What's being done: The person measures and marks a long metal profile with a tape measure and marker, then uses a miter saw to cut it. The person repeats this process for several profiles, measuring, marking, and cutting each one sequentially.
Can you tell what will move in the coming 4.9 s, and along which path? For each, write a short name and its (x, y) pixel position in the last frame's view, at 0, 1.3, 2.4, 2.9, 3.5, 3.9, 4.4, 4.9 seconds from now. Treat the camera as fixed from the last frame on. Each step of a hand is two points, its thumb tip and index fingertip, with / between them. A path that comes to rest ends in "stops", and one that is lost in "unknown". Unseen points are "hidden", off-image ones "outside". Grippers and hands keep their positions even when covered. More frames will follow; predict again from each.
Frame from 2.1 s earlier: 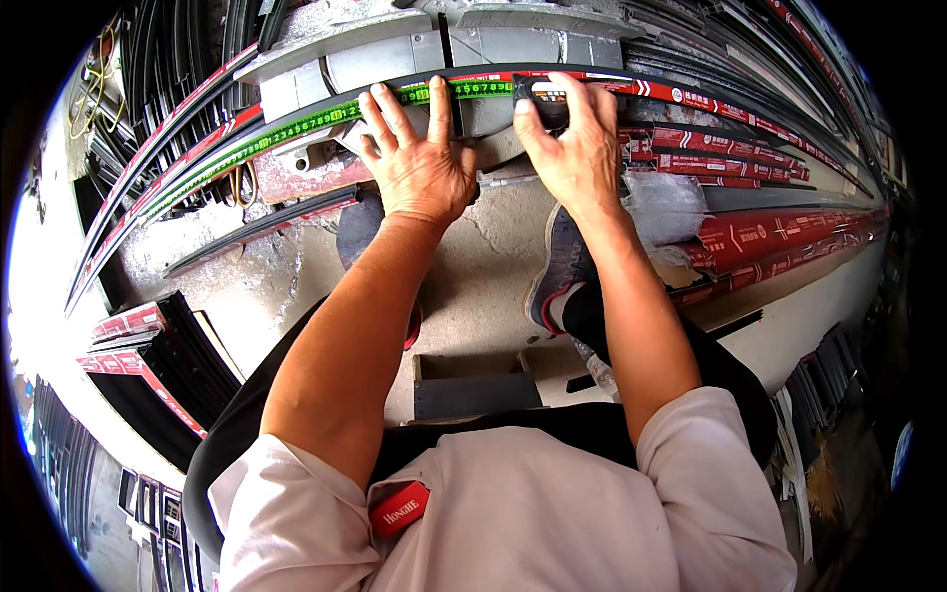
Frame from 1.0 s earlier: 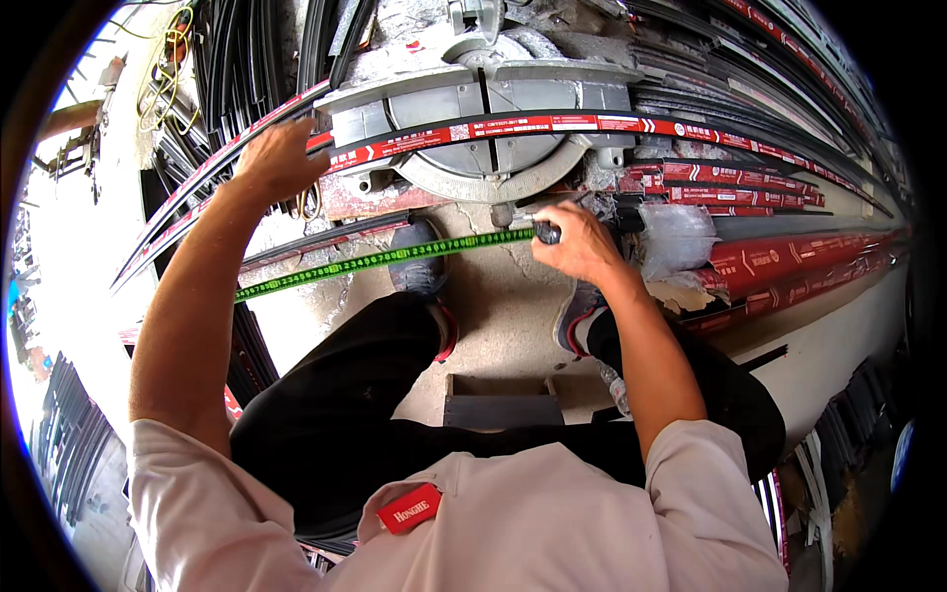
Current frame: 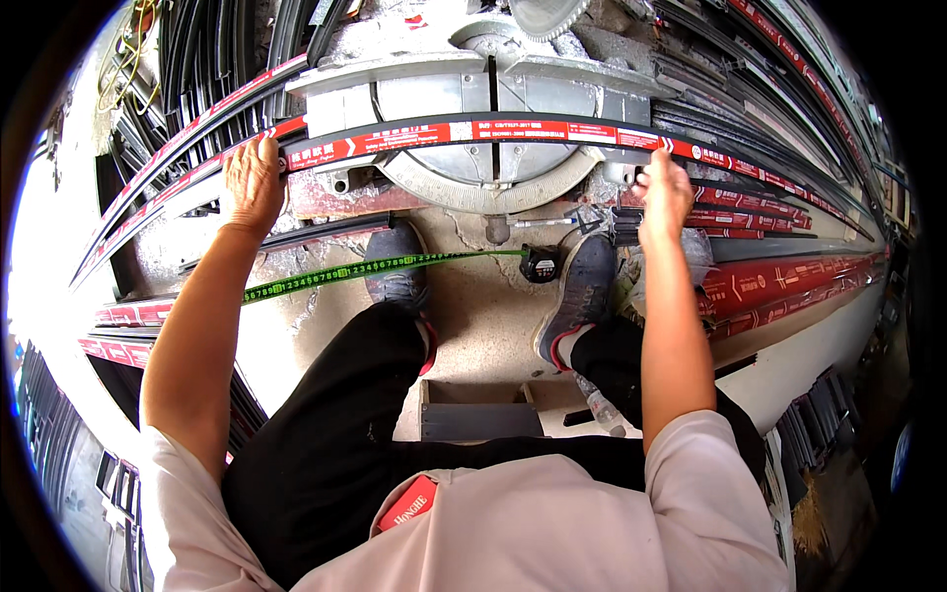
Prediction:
long black profile with red label: (488, 129) (451, 128) (476, 131) (486, 119) (490, 91) stops
left hand: (274, 163)/(270, 150) (184, 202)/(171, 218) (270, 190)/(259, 164) (272, 164)/(261, 152) (279, 134)/(269, 119) (279, 135)/(269, 120) (279, 132)/(270, 119) (302, 130)/(287, 117)
right hand: (661, 148)/(653, 158) (690, 140)/(681, 142) (684, 139)/(674, 142) (686, 134)/(678, 135) (693, 116)/(684, 119) (692, 116)/(681, 119) stops

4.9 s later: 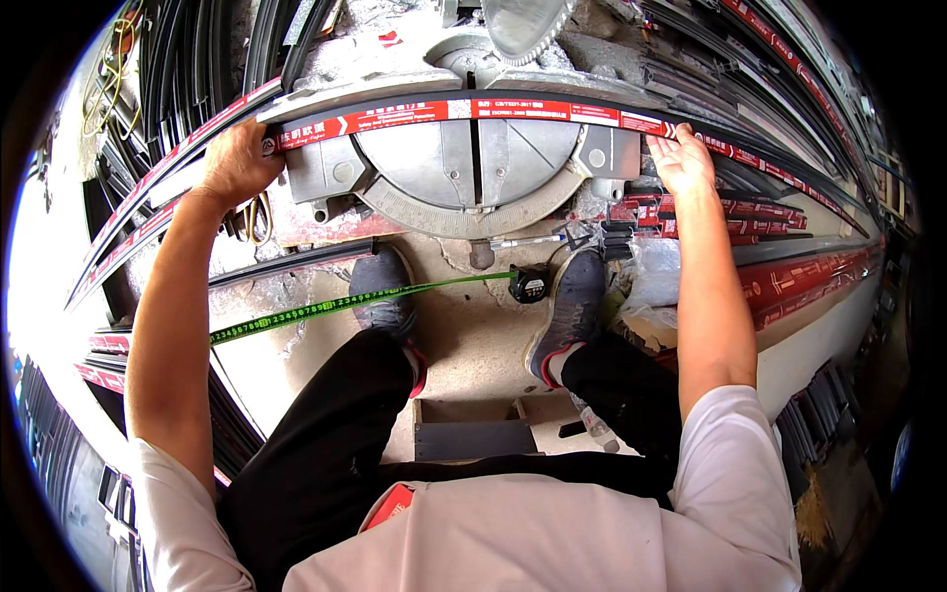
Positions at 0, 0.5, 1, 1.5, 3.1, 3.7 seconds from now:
miter saw with teal handle: (525, 27) (525, 27) (525, 27) (525, 27) (640, 73) (603, 149)
left hand: (281, 155)/(266, 142) (299, 139)/(273, 145) (295, 138)/(275, 140) (299, 133)/(284, 119) (294, 138)/(275, 125) (301, 130)/(283, 107)

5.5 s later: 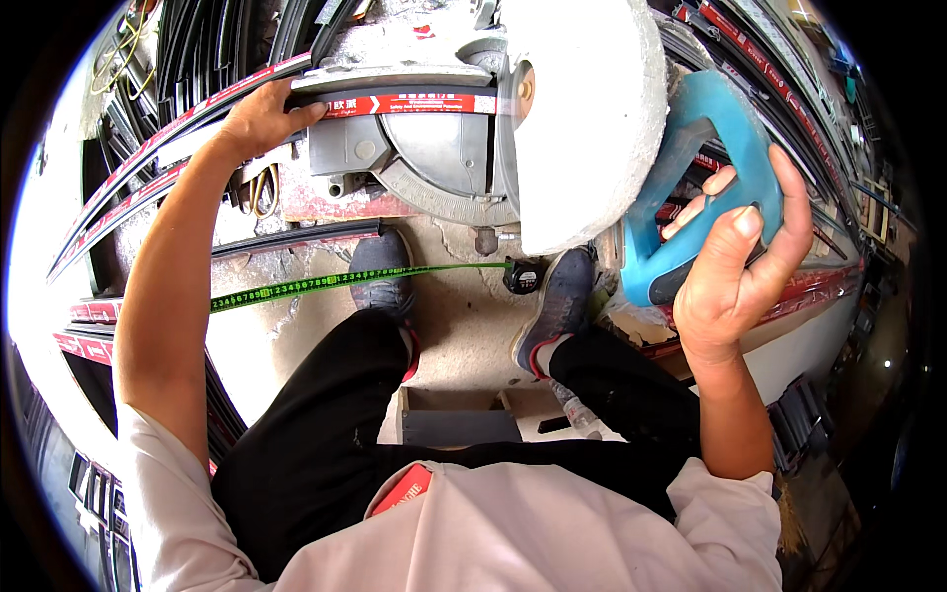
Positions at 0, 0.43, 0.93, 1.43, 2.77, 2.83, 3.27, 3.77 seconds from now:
miter saw with teal handle: (614, 141) (613, 144) (616, 146) (620, 146) (603, 162) (602, 162) (595, 165) (587, 169)
right hand: (743, 205)/(771, 148) (730, 211)/(764, 159) (726, 215)/(762, 162) (722, 215)/(760, 163) (683, 234)/(733, 189) (684, 237)/(732, 191) (670, 243)/(722, 201) (651, 248)/(704, 212)

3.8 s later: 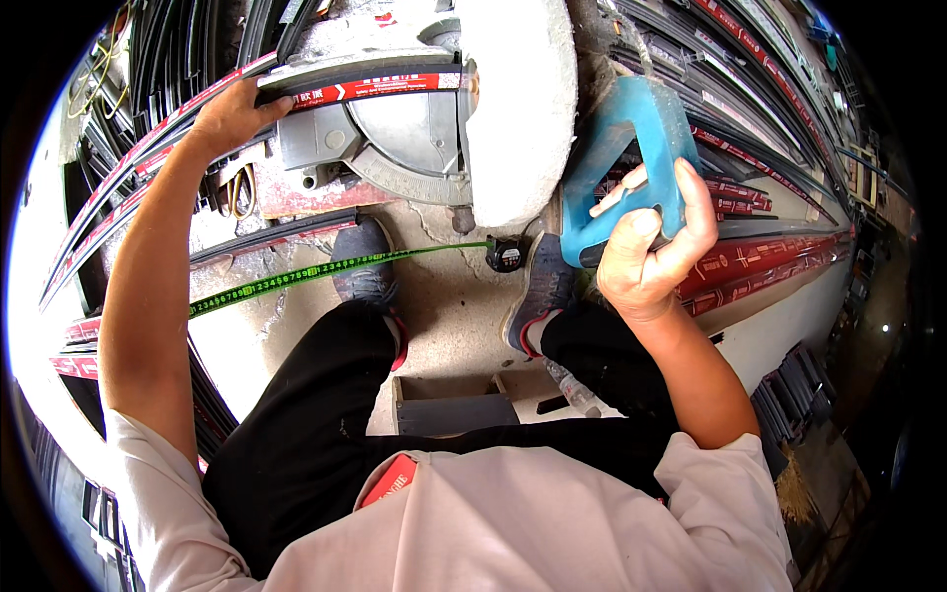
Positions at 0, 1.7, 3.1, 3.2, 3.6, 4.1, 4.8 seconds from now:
black tape measure with green blade: (505, 255) (505, 255) (465, 308) (455, 315) (428, 348) (411, 365) (452, 301)
long black profile with red label: (451, 80) (660, 149) stops
miter saw with teal handle: (547, 126) hidden outside stops
short black profile piece with red label: hidden (244, 196) (248, 265) stops
left hand: (291, 102)/(265, 93) (205, 229)/(211, 200) (243, 394)/(260, 374) (234, 401)/(250, 377) (192, 458)/(198, 423) (96, 426)/(108, 398) (169, 523)/(164, 479)

